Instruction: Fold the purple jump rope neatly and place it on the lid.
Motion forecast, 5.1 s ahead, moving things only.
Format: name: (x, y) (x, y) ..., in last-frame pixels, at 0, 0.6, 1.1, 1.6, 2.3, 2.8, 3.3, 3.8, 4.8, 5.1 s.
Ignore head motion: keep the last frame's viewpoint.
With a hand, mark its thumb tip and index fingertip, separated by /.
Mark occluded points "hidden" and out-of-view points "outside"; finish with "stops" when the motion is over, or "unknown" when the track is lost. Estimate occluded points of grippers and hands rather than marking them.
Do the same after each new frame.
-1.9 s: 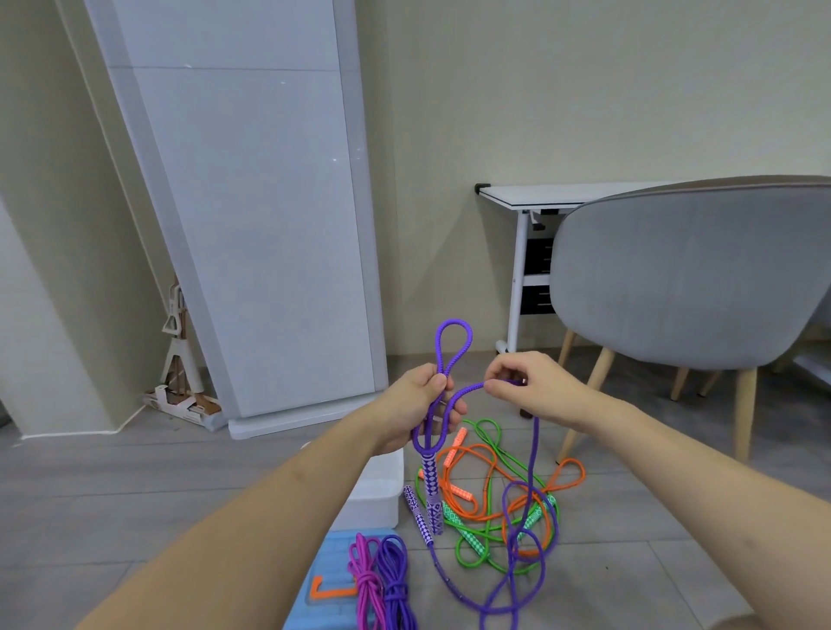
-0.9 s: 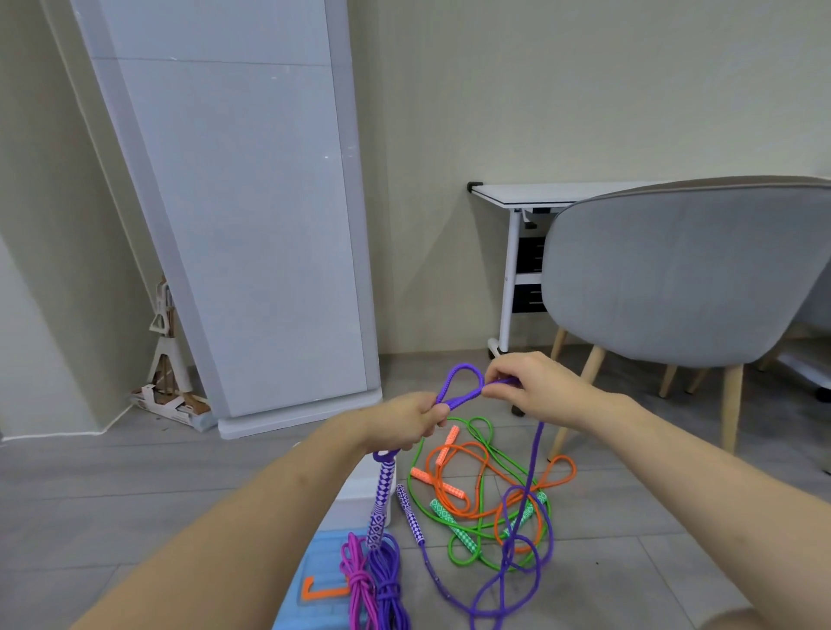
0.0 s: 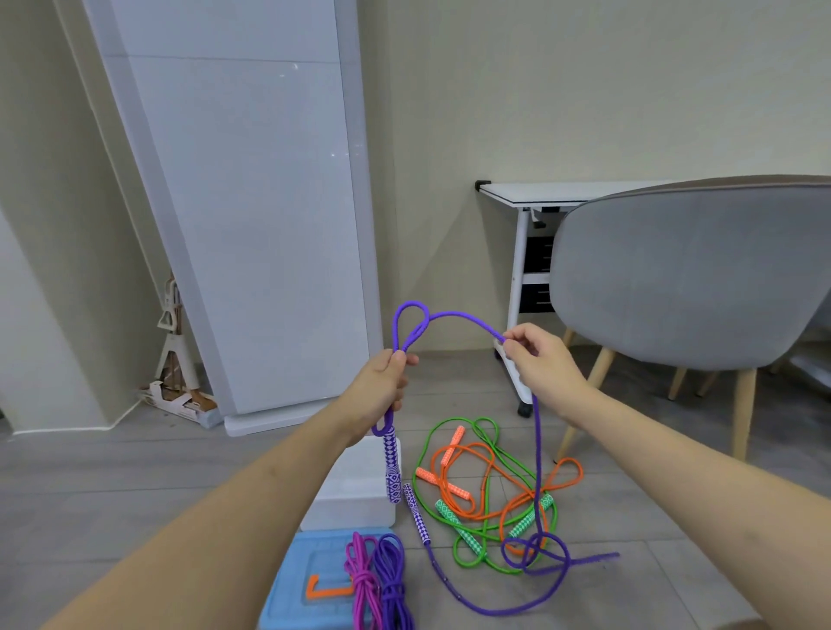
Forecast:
purple jump rope with checkered handles: (391, 416) (428, 409) (432, 410) (379, 392) (411, 410) (418, 430) (368, 425) (400, 404) (426, 403) (421, 381)
left hand: (399, 352)/(416, 366) (429, 347)/(449, 352) (432, 344)/(449, 354) (362, 323)/(373, 336) (416, 366)/(429, 382) (444, 366)/(449, 384) (394, 349)/(387, 370) (410, 331)/(401, 349) (431, 341)/(445, 350) (408, 330)/(421, 342)
right hand: (507, 344)/(501, 348) (462, 345)/(464, 343) (446, 362)/(462, 348) (487, 405)/(489, 408) (455, 378)/(455, 382) (449, 377)/(451, 372) (503, 366)/(505, 377) (508, 353)/(499, 350) (447, 355)/(444, 350) (436, 390)/(444, 374)

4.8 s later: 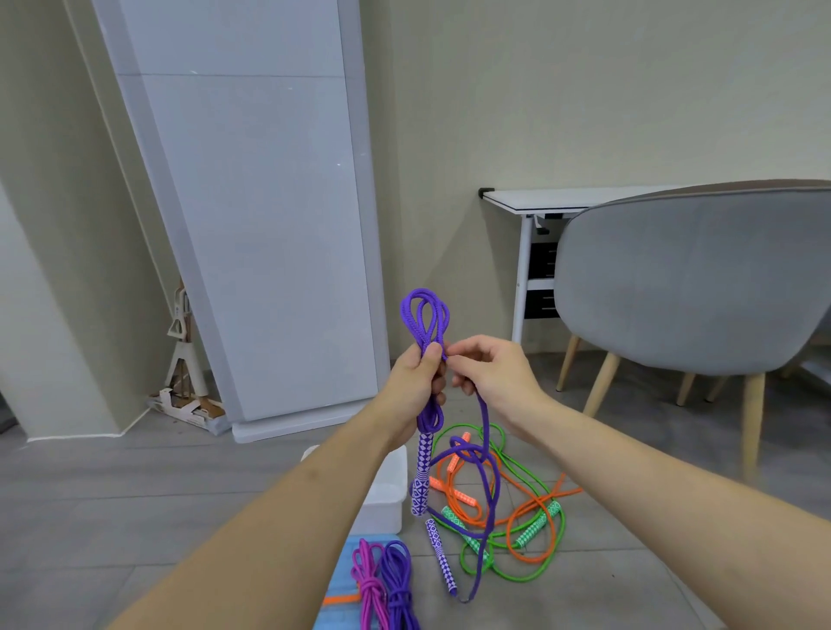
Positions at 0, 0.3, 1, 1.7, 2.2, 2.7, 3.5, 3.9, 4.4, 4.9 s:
purple jump rope with checkered handles: (430, 409) (425, 387) (383, 399) (423, 406) (418, 434) (449, 392) (406, 382) (419, 397) (430, 390) (428, 399)
left hand: (435, 348)/(449, 357) (412, 337)/(425, 349) (378, 330)/(385, 345) (429, 353)/(442, 369) (453, 358)/(453, 382) (471, 399)/(453, 413) (410, 348)/(415, 377) (424, 349)/(429, 363) (431, 342)/(441, 354) (431, 352)/(443, 359)
right hand: (451, 362)/(447, 356) (440, 396)/(448, 380) (492, 395)/(492, 399) (442, 385)/(439, 384) (437, 397)/(449, 382) (469, 382)/(499, 371) (515, 340)/(507, 355) (462, 357)/(463, 351) (469, 347)/(464, 346) (448, 368)/(462, 362)

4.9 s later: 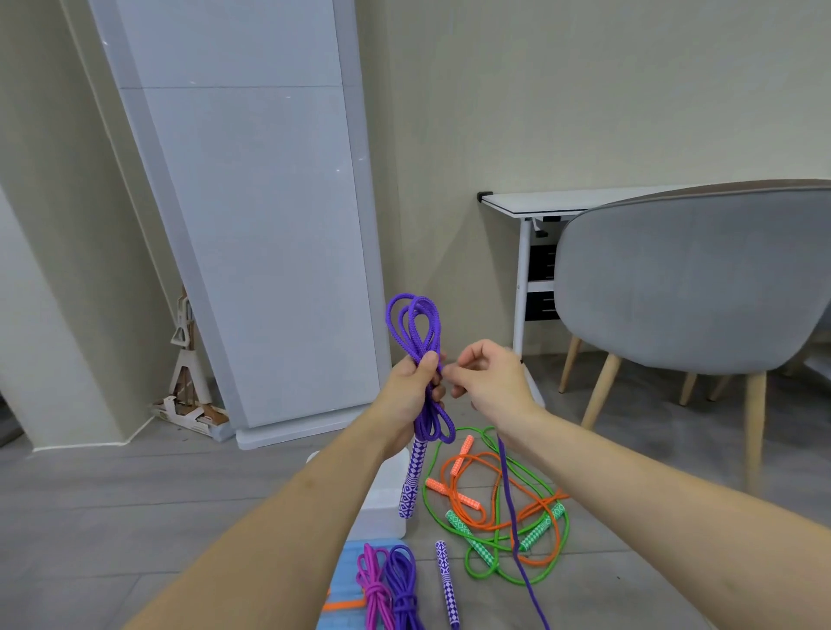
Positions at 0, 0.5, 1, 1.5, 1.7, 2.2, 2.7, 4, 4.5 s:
purple jump rope with checkered handles: (428, 403) (390, 378) (359, 407) (407, 417) (417, 421) (420, 438) (399, 416) (432, 384) (412, 369)
left hand: (431, 357)/(443, 363) (373, 336)/(385, 344) (375, 356)/(377, 373) (424, 386)/(439, 406) (433, 391)/(452, 407) (433, 458)/(417, 459) (409, 426)/(390, 440) (452, 377)/(459, 385) (403, 324)/(407, 334)
right hand: (448, 372)/(461, 365) (457, 395)/(455, 403) (502, 396)/(502, 410) (456, 386)/(455, 394) (448, 389)/(446, 396) (484, 407)/(491, 407) (502, 363)/(518, 384) (456, 357)/(455, 358) (444, 458)/(437, 441)

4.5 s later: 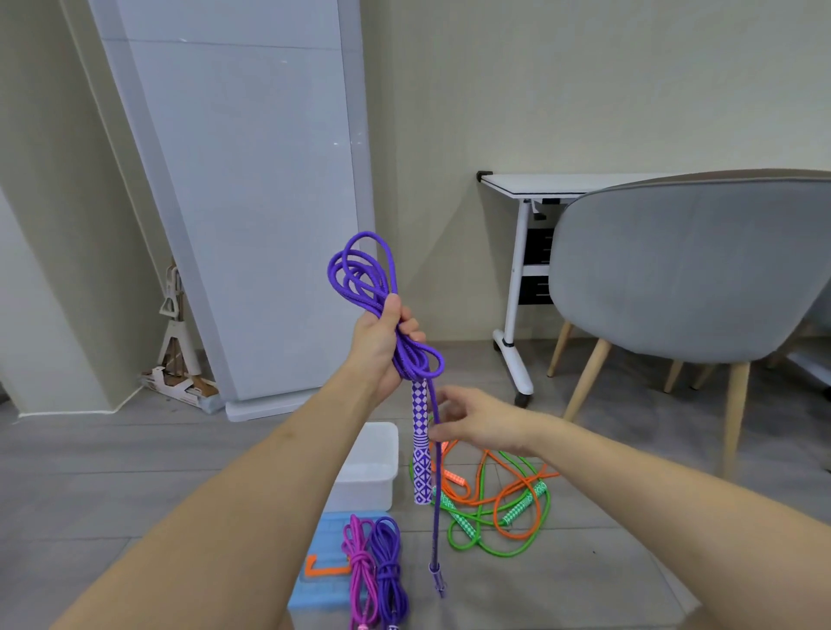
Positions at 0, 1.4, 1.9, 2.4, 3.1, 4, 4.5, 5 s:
purple jump rope with checkered handles: (404, 346) (399, 392) (400, 390) (411, 366) (428, 373) (401, 348) (435, 439) (410, 351)
left hand: (396, 300)/(400, 310) (424, 373)/(437, 384) (430, 367)/(426, 376) (436, 390)/(431, 376) (453, 396)/(445, 394) (435, 366)/(410, 363) (431, 463)/(419, 453) (439, 377)/(424, 372)
right hand: (432, 434)/(426, 417) (428, 369)/(425, 380) (434, 375)/(442, 384) (460, 346)/(447, 357) (469, 315)/(463, 337) (471, 381)/(471, 403) (446, 373)/(461, 394) (453, 365)/(445, 385)

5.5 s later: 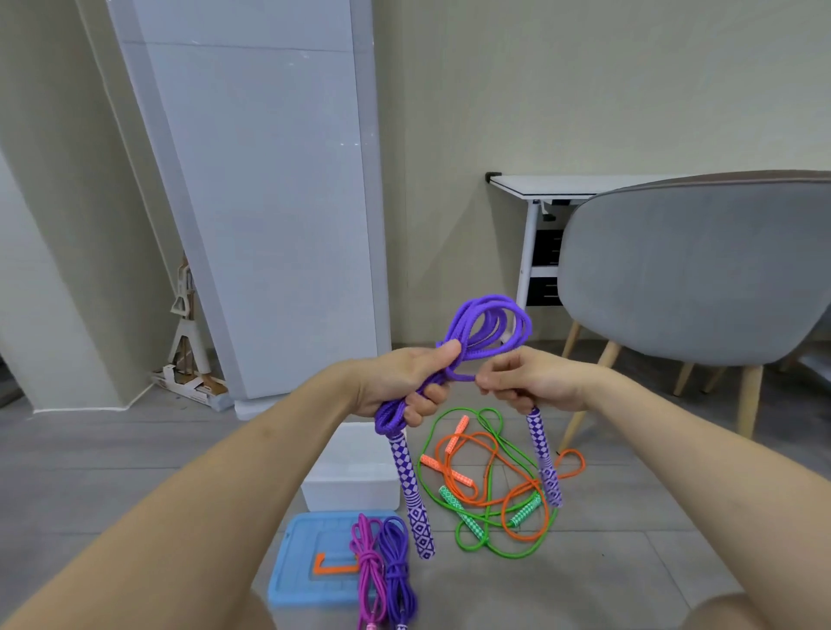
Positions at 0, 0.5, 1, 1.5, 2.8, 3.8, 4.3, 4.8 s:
purple jump rope with checkered handles: (449, 364) (468, 431) (435, 336) (445, 328) (432, 326) (436, 322) (422, 314) (418, 310)
left hand: (465, 344)/(442, 380) (484, 455)/(460, 446) (450, 340)/(444, 345) (443, 297)/(455, 331) (416, 302)/(456, 323) (415, 295)/(457, 320) (400, 289)/(431, 314) (392, 287)/(426, 317)
right hand: (474, 386)/(485, 395) (465, 412)/(468, 409) (481, 350)/(473, 344) (463, 339)/(455, 337) (444, 373)/(438, 331) (445, 368)/(444, 323) (468, 362)/(472, 349) (451, 333)/(443, 344)

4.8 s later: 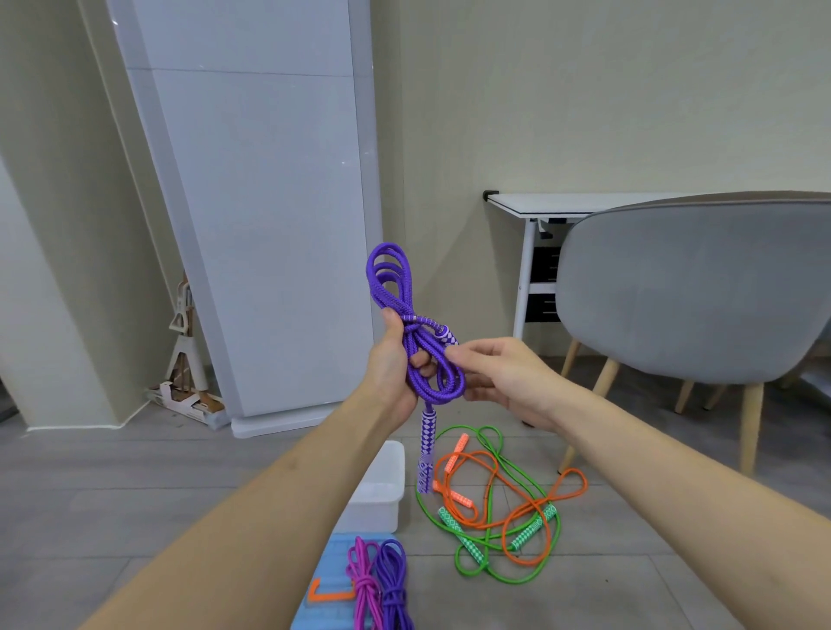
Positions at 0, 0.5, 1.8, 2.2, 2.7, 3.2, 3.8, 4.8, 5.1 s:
purple jump rope with checkered handles: (414, 330) (431, 340) (434, 334) (445, 353) (446, 356) (446, 347) (468, 354) (454, 346) (441, 339)
left hand: (388, 307)/(422, 338) (408, 319)/(446, 343) (415, 309)/(442, 332) (419, 318)/(443, 350) (419, 326)/(448, 347) (415, 320)/(446, 335) (463, 320)/(464, 340) (438, 315)/(447, 339) (422, 307)/(436, 328)
right hand: (447, 354)/(439, 364) (461, 380)/(455, 367) (462, 335)/(463, 326) (491, 328)/(493, 330) (454, 354)/(450, 361) (485, 319)/(468, 322) (521, 307)/(501, 318) (464, 330)/(464, 327) (437, 376)/(436, 310)

